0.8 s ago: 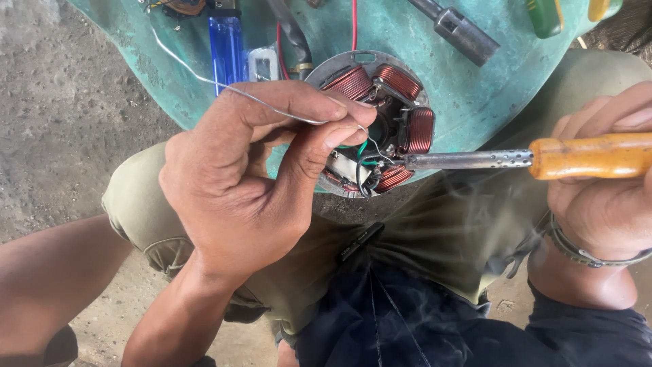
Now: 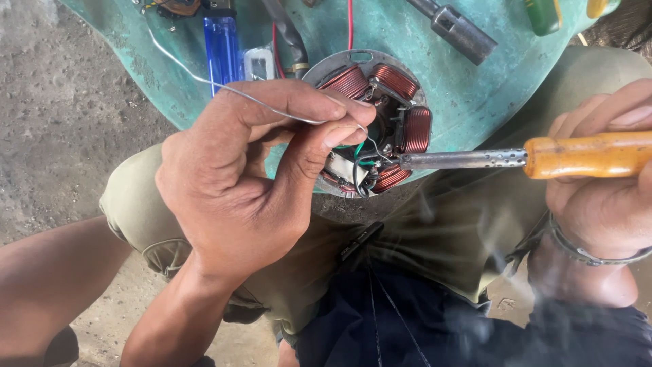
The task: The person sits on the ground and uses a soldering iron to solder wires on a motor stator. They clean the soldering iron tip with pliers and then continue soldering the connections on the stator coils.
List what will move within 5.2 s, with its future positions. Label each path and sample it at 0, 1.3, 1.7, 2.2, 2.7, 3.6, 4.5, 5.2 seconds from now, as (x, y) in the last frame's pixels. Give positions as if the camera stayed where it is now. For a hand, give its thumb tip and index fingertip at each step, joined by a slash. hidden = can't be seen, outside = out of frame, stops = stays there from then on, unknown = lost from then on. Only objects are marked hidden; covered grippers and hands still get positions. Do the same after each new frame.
right hand: outside/(612, 128) outside/(613, 132) outside/(615, 129) outside/(612, 130) outside/(613, 129) outside/(595, 143) outside/(617, 131) (643, 200)/(605, 181)

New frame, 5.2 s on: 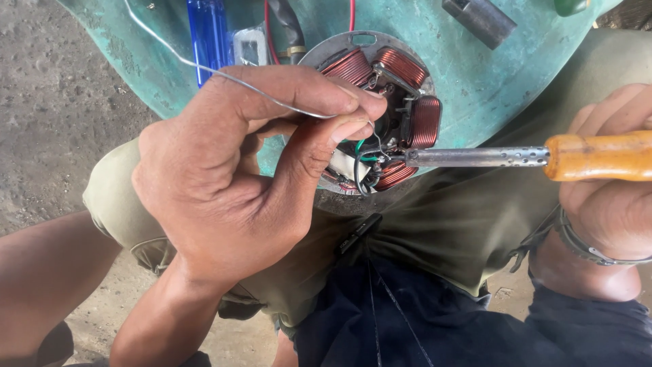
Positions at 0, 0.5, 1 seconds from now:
right hand: outside/(625, 176) outside/(641, 176) outside/(645, 164)

